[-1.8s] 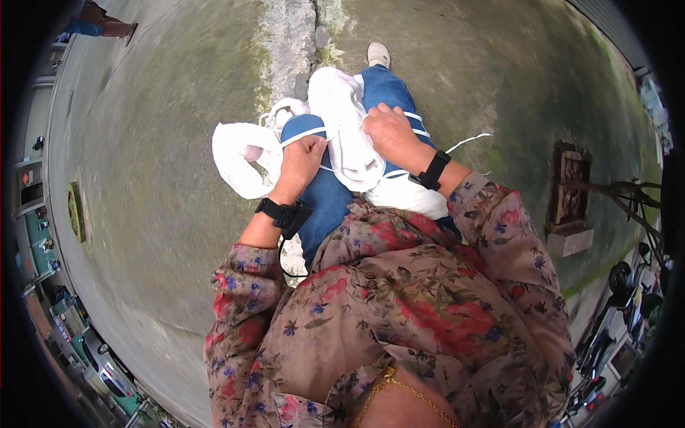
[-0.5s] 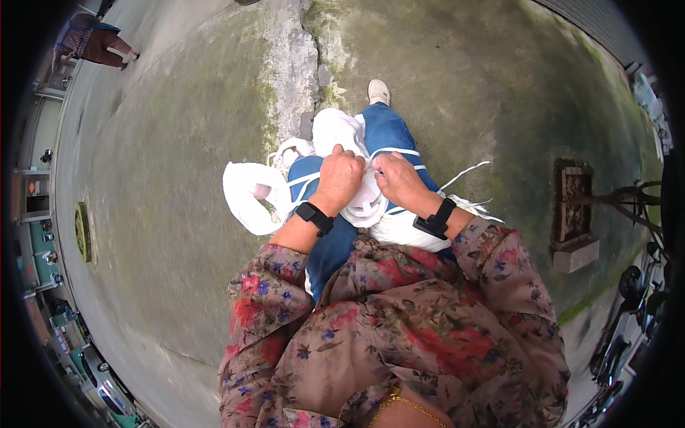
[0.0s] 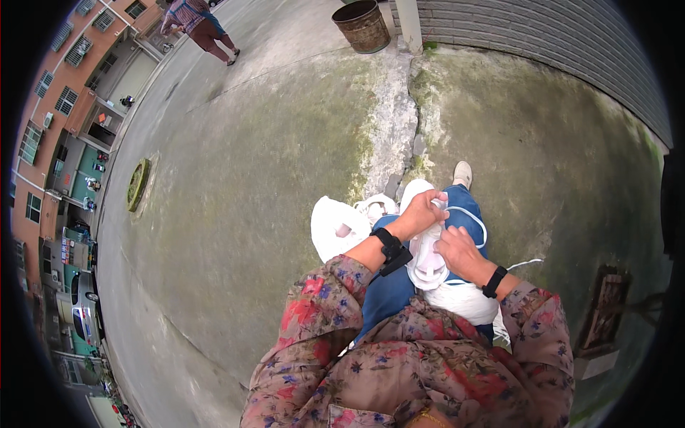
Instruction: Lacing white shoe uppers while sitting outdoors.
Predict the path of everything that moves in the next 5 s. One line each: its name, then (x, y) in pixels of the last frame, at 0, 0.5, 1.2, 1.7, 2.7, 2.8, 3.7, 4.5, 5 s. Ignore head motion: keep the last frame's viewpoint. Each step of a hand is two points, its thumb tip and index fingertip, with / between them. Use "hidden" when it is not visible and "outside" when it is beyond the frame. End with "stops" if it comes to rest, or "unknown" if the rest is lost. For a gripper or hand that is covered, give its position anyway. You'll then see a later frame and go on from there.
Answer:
white shoe upper: (425, 244) (429, 236) (425, 227) (427, 234) (432, 234) (435, 237) (432, 233) (426, 218) (427, 220)
flat white shoelace: (462, 212) (523, 218) (461, 226) (457, 228) (520, 228) (493, 233) (452, 248) (470, 244) (466, 237)
left hand: (446, 216)/(445, 201) (419, 219)/(424, 210) (397, 241)/(399, 238) (404, 221)/(401, 237) (427, 243)/(425, 243) (430, 238)/(424, 240) (422, 249)/(419, 249) (432, 245)/(431, 245) (435, 246)/(432, 249)
right hand: (442, 250)/(440, 247) (647, 163)/(638, 144) (424, 248)/(416, 249) (477, 233)/(475, 242) (637, 220)/(632, 215) (600, 195)/(593, 177) (454, 254)/(456, 256) (439, 265)/(439, 259) (450, 257)/(450, 253)

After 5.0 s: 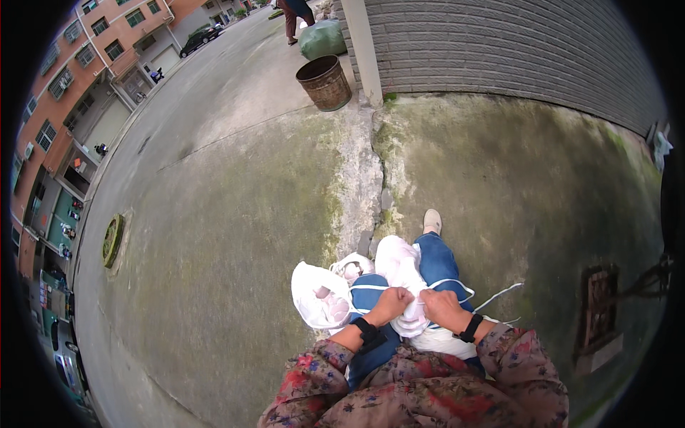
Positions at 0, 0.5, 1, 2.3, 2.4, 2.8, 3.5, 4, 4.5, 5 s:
white shoe upper: (401, 274) (404, 278) (406, 279) (409, 276) (407, 278) (404, 284) (402, 282) (404, 280) (404, 290) (404, 290)
flat white shoelace: (441, 282) (425, 291) (419, 290) (426, 285) (423, 287) (447, 280) (440, 282) (443, 281) (442, 292) (432, 298)
left hand: (413, 296)/(411, 299) (408, 297)/(404, 299) (411, 295)/(408, 296) (418, 294)/(416, 288) (411, 295)/(410, 291) (398, 323)/(404, 313) (401, 318)/(408, 308) (398, 293)/(404, 275) (267, 291)/(271, 281) (344, 288)/(344, 284)
right hand: (428, 304)/(428, 300) (425, 295)/(427, 287) (425, 295)/(426, 284) (431, 272)/(429, 268) (430, 275)/(425, 275) (422, 296)/(422, 295) (412, 299)/(407, 290) (408, 301)/(405, 290) (512, 271)/(502, 271) (448, 283)/(447, 269)

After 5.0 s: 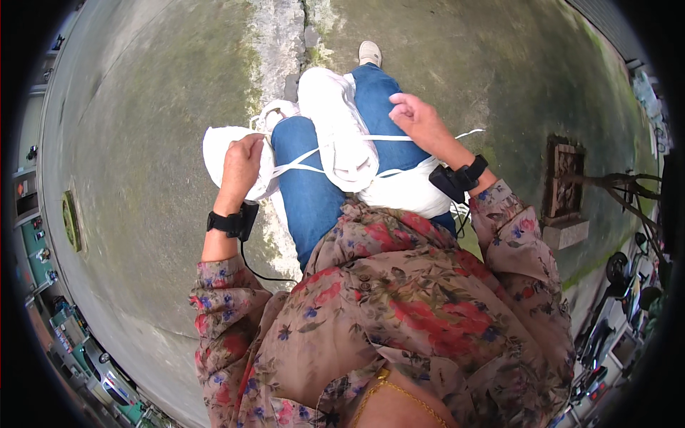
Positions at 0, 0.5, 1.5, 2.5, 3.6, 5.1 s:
flat white shoelace: (377, 138) (368, 124) (373, 130) (398, 104) (324, 135) (399, 89)
left hand: (260, 145)/(260, 139) (287, 137)/(283, 142) (325, 161)/(322, 160) (320, 148)/(317, 149) (306, 138)/(312, 126) (322, 135)/(321, 127)
right hand: (395, 117)/(392, 100) (385, 113)/(374, 97) (386, 134)/(387, 125) (371, 138)/(373, 139) (374, 141)/(369, 136) (520, 50)/(486, 41)

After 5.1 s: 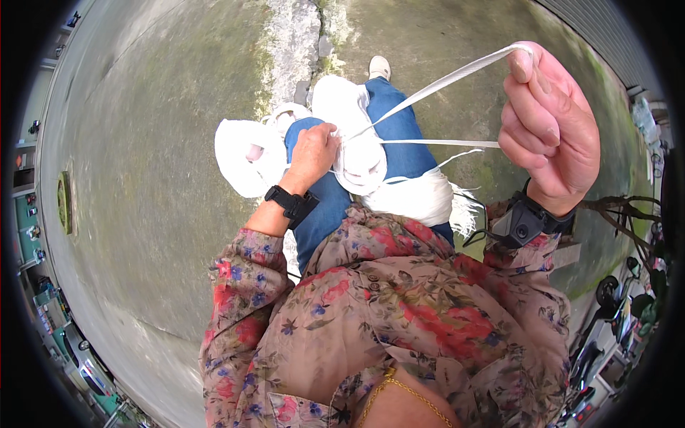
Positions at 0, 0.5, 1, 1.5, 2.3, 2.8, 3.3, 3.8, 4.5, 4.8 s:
white shoe upper: (351, 135) (358, 138) (358, 138) (358, 138) (351, 133) (350, 131) (349, 130) (357, 138) (350, 149) (350, 149)
white shoe upper: (246, 156) (246, 156) (246, 156) (246, 156) (246, 156) (246, 156) (246, 156) (246, 156) (225, 152) (244, 157)
flat white shoelace: (428, 91) (384, 94) (386, 145) (379, 135) (375, 137) (380, 133) (308, 137) (384, 137) stops
left hand: (335, 138)/(333, 130) (355, 112)/(363, 114) (272, 112)/(278, 118) (325, 160)/(326, 158) (331, 153)/(326, 159) (336, 157)/(329, 161) (340, 168)/(339, 163) (355, 108)/(351, 108) (208, 152)/(208, 167) (245, 151)/(247, 154)
right hand: (528, 65)/(504, 57) (468, 12)/(448, 13) (402, 153)/(399, 149) (393, 148)/(391, 147) (386, 151)/(382, 149) (382, 152)/(383, 147) (383, 161)/(381, 158) (374, 101)/(375, 91) (335, 161)/(331, 142) (261, 176)/(260, 162)

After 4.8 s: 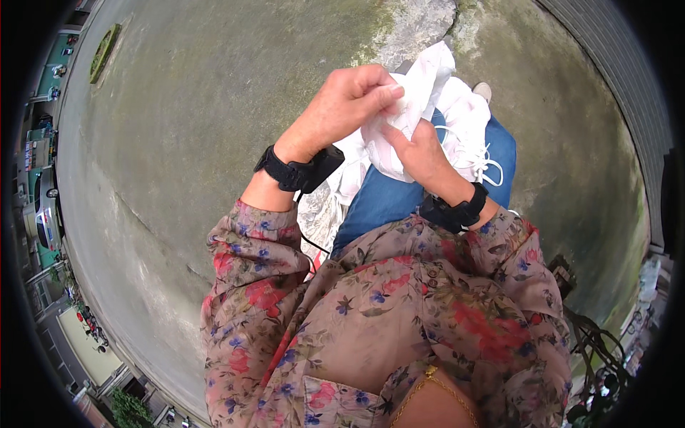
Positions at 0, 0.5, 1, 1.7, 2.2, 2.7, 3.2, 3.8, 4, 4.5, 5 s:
white shoe upper: (409, 107) (471, 144) (500, 159) (480, 147) (471, 131) (471, 136) (476, 134) (464, 135) (466, 129) (462, 137) (454, 135)
left hand: (385, 97)/(381, 101) (357, 140)/(333, 155) (443, 195)/(460, 182) (432, 201)/(455, 184) (440, 198)/(463, 178) (431, 190)/(456, 183) (461, 177)/(478, 160) (439, 162)/(428, 154) (432, 157)/(424, 150) (435, 161)/(430, 155) (435, 162)/(430, 151)
right hand: (384, 131)/(384, 115) (489, 168)/(481, 147) (514, 164)/(509, 144) (464, 176)/(441, 172) (465, 179)/(444, 174) (469, 175)/(480, 169) (485, 169)/(490, 161) (467, 169)/(477, 151) (455, 163)/(457, 141) (464, 175)/(476, 153) (446, 178)/(467, 157)

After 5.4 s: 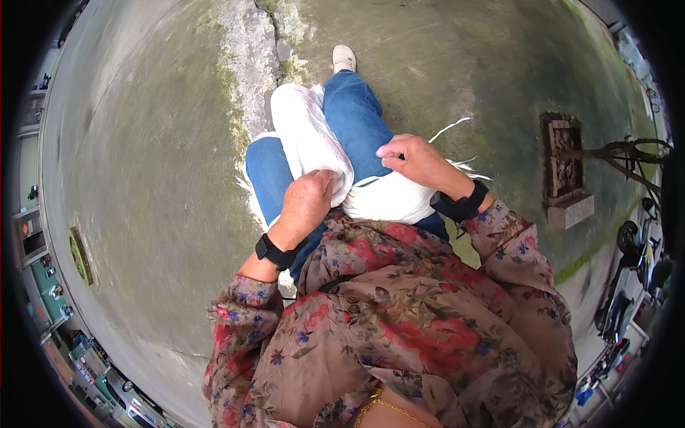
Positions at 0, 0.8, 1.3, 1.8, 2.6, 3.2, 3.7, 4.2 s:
flat white shoelace: hidden (332, 87) (352, 129) (321, 126) (314, 128) (308, 130) (315, 124) (303, 125)
left hand: (333, 182)/(333, 177) (278, 151)/(292, 156) (292, 161)/(292, 167) (297, 138)/(295, 134) (307, 134)/(302, 132) (304, 137)/(298, 132) (303, 134)/(302, 131) (99, 222)/(107, 217)
right hand: (386, 160)/(381, 155) (369, 66)/(371, 72) (406, 96)/(406, 83) (327, 122)/(333, 130) (320, 126)/(325, 127) (318, 130)/(319, 129) (317, 131)/(313, 117) (425, 81)/(418, 78)

